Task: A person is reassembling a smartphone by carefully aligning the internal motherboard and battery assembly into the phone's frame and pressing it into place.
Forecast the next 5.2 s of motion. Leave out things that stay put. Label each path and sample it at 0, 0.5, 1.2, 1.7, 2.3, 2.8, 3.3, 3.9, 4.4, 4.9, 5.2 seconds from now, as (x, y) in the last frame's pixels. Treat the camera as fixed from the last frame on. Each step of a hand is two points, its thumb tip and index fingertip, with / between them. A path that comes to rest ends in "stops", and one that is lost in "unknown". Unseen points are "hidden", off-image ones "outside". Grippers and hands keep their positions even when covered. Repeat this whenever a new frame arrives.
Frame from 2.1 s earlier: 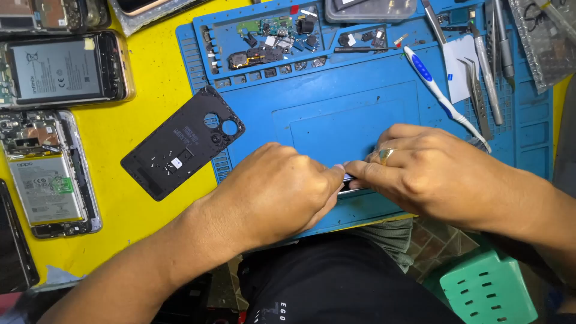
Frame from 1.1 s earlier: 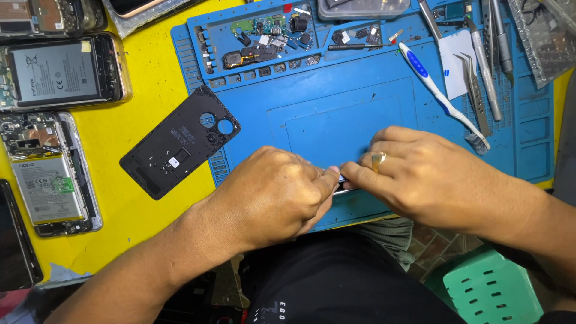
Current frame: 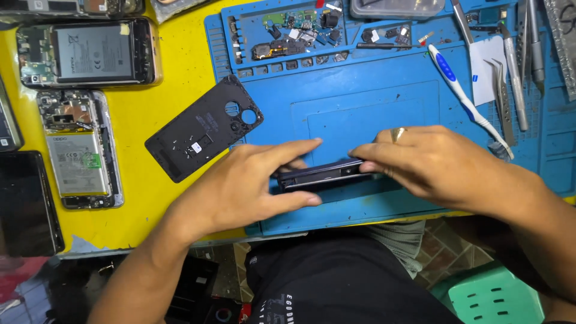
dark smartphone without back cover: (331, 174) (341, 147) (344, 170) (338, 183) (364, 186) (348, 180) (348, 171) (348, 178) (350, 181) (354, 178) (339, 179)
left hand: (316, 203)/(319, 141) (297, 193)/(294, 93) (359, 175)/(343, 137) (368, 164)/(363, 170) (366, 208)/(369, 187) (280, 197)/(303, 180) (273, 187)/(282, 179) (271, 195)/(278, 194) (286, 194)/(289, 167) (289, 185)/(292, 170) (290, 186)/(292, 172)
right hand: (369, 171)/(352, 154) (375, 123)/(355, 123) (377, 177)/(388, 134) (375, 177)/(395, 140) (395, 183)/(399, 181) (393, 181)/(402, 172) (395, 177)/(398, 174) (398, 183)/(393, 184) (395, 184)/(391, 186) (389, 191)/(389, 182) (353, 188)/(341, 161)

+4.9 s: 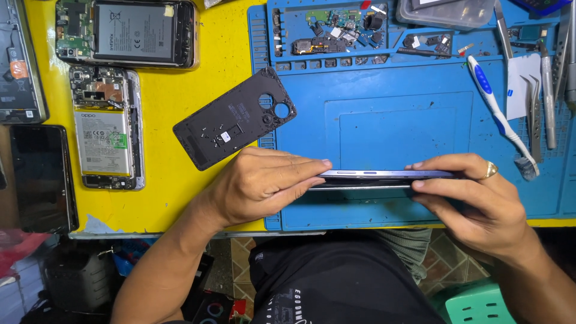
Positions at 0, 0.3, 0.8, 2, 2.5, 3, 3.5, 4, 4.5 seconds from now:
dark smartphone without back cover: (385, 179) (372, 178) (336, 182) (369, 182) (364, 184) (356, 185) (361, 186) (385, 181) (387, 181)
left hand: (319, 181)/(325, 165) (319, 181)/(326, 167) (317, 182)/(322, 166) (353, 184)/(365, 168) (343, 183)/(352, 168) (345, 179)/(348, 175) (342, 184)/(348, 174) (371, 184)/(382, 168) (370, 181)/(384, 167)
right hand: (416, 195)/(419, 186) (385, 188)/(376, 161) (337, 186)/(331, 167) (382, 187)/(372, 164) (383, 185)/(374, 164) (358, 186)/(353, 160) (372, 197)/(360, 157) (410, 180)/(393, 163) (408, 182)/(391, 161)

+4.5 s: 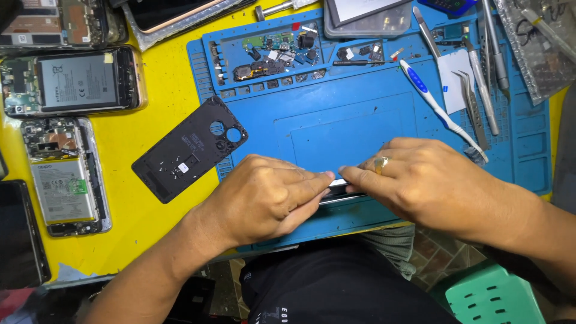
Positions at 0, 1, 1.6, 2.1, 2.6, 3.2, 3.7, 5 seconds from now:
dark smartphone without back cover: (340, 191) (323, 179) (299, 189) (333, 161) (334, 204) (353, 178) (339, 177) (351, 193)
left hand: (323, 193)/(333, 179) (320, 169)/(325, 162) (305, 202)/(307, 176) (332, 225)/(316, 172) (346, 246)/(342, 131) (297, 287)/(325, 176) (304, 201)/(330, 188) (318, 215)/(316, 207)
right hand: (362, 188)/(343, 170) (381, 181)/(369, 136) (351, 172)/(338, 114) (312, 214)/(345, 145) (322, 210)/(349, 152) (371, 190)/(386, 189) (352, 188)/(344, 198) (375, 195)/(362, 173)

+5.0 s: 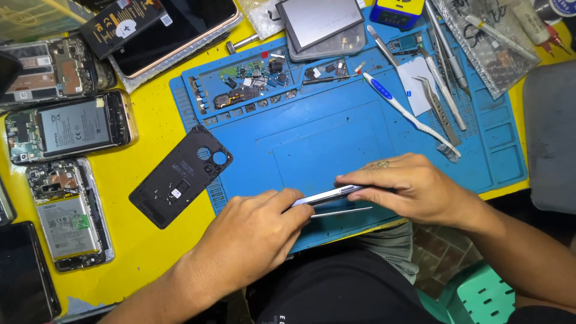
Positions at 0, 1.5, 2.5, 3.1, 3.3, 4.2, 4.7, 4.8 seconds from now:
dark smartphone without back cover: (331, 200) (310, 202) (312, 202) (312, 203) (311, 201) (312, 203) (308, 166) (303, 164)
left hand: (303, 224)/(301, 217) (301, 217)/(303, 211) (306, 204)/(298, 203) (306, 204)/(298, 206) (304, 214)/(303, 192) (303, 213)/(323, 170) (293, 176)/(291, 164) (290, 173)/(287, 163)
right hand: (354, 200)/(339, 180) (329, 198)/(319, 184) (328, 202)/(315, 184) (320, 203)/(316, 184) (329, 198)/(316, 188) (346, 222)/(328, 217) (356, 168)/(341, 143) (347, 178)/(331, 157)

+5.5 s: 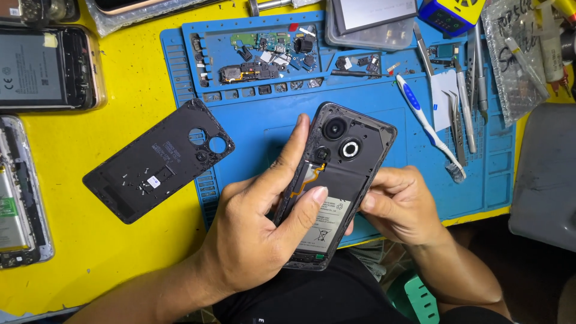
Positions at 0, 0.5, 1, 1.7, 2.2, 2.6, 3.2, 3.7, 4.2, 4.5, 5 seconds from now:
dark smartphone without back cover: (332, 185) (329, 188) (327, 184) (336, 162) (311, 156) (329, 159) (337, 156) (324, 137) (338, 154) (334, 167) (337, 169)
left hand: (320, 193)/(306, 121) (317, 193)/(304, 122) (315, 192)/(302, 120) (311, 185)/(325, 142) (282, 156)/(297, 128) (321, 200)/(306, 123) (336, 226)/(316, 127) (321, 197)/(287, 101) (327, 209)/(304, 115) (328, 223)/(306, 130) (325, 217)/(304, 134)
right hand: (363, 205)/(343, 183) (362, 208)/(341, 190) (360, 203)/(338, 190) (366, 174)/(354, 144) (336, 185)/(340, 148) (345, 190)/(353, 166) (350, 197)/(352, 129) (345, 164)/(395, 135) (352, 188)/(347, 181) (347, 204)/(342, 185) (350, 205)/(346, 195)

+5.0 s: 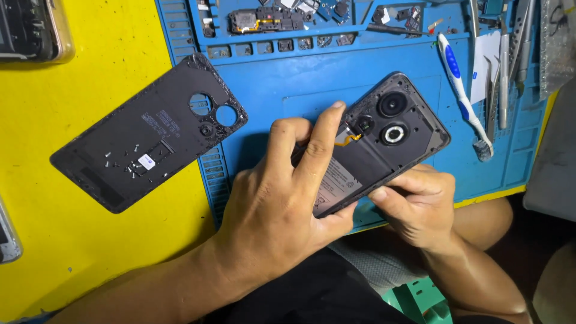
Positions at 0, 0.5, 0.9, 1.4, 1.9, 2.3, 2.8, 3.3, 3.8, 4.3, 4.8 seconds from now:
dark smartphone without back cover: (364, 148) (373, 151) (373, 151) (359, 140) (364, 200) (360, 202) (327, 52) (316, 87) (381, 124) (387, 151) (395, 150)
left hand: (350, 203)/(338, 107) (349, 197)/(341, 114) (347, 195)/(341, 115) (356, 209)/(326, 95) (374, 264)/(381, 152) (364, 230)/(386, 185) (285, 30)/(308, 33) (314, 83)/(298, 87) (395, 124)/(382, 110) (390, 156)/(378, 110) (410, 187)/(383, 87)
right hand: (375, 188)/(367, 177) (368, 203)/(361, 185) (370, 203)/(366, 182) (374, 185)/(377, 156) (409, 159)/(436, 135) (400, 188)/(415, 172) (339, 154)/(377, 113) (380, 162)/(377, 158) (395, 167)/(461, 85) (425, 157)/(488, 99) (443, 154)/(463, 144)

